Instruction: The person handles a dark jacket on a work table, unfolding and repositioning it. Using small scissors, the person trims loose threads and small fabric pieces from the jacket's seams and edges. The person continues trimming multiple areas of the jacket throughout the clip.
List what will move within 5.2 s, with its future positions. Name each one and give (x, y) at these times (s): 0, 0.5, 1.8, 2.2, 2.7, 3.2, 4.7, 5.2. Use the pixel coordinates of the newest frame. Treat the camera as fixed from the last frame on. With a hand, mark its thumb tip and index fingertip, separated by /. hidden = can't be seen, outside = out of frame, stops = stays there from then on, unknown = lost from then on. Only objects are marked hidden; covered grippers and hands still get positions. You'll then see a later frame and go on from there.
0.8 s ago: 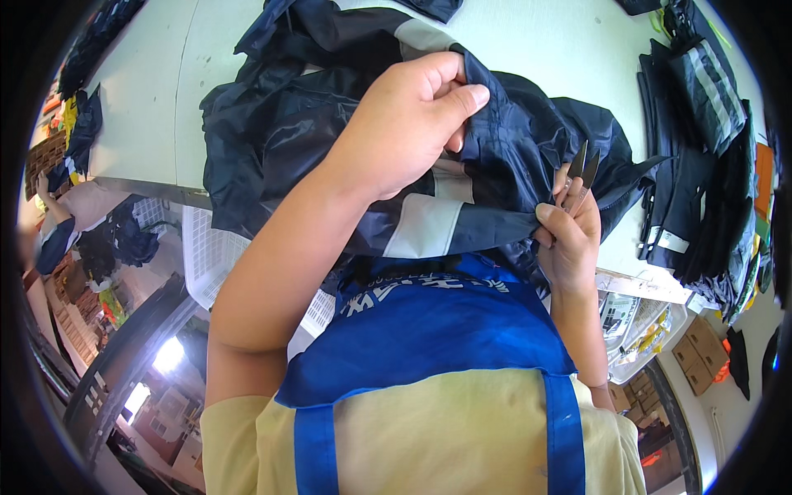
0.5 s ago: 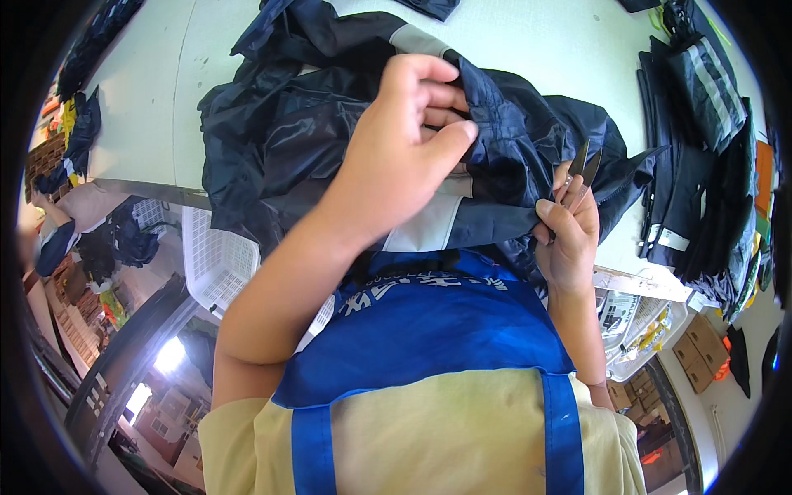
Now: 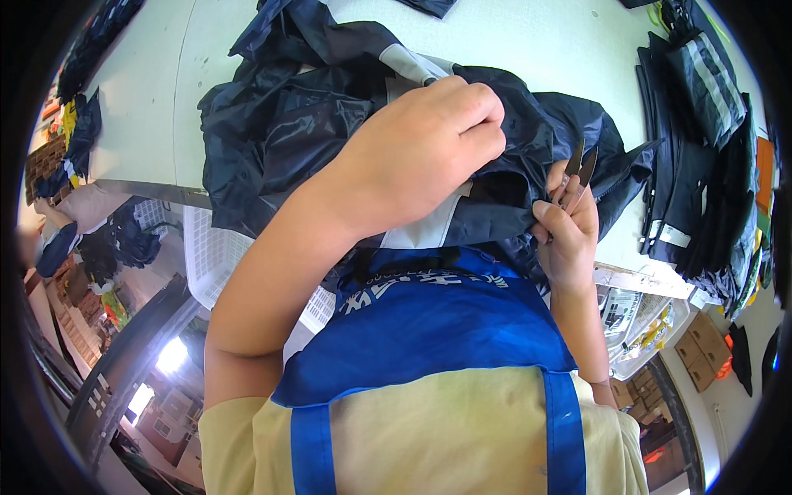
dark navy jacket with reflective stripes: (421, 155) (420, 155) (410, 154) (372, 155) (393, 129) (341, 151) (373, 147) (367, 132)
small thread scissors: (574, 174) (576, 175) (671, 163) (663, 184) stops
left hand: (477, 155)/(481, 149) (468, 168)/(480, 134) (347, 144)/(331, 112) (141, 123)/(146, 127) (248, 116)/(234, 105) (191, 149)/(199, 148) (155, 145)/(140, 132) (449, 168)/(448, 162)
right hand: (537, 204)/(549, 180) (541, 201)/(551, 178) (655, 156)/(679, 145) (615, 113)/(620, 96) (379, 168)/(377, 158) (280, 185)/(287, 150) (595, 217)/(609, 228) (557, 200)/(561, 191)

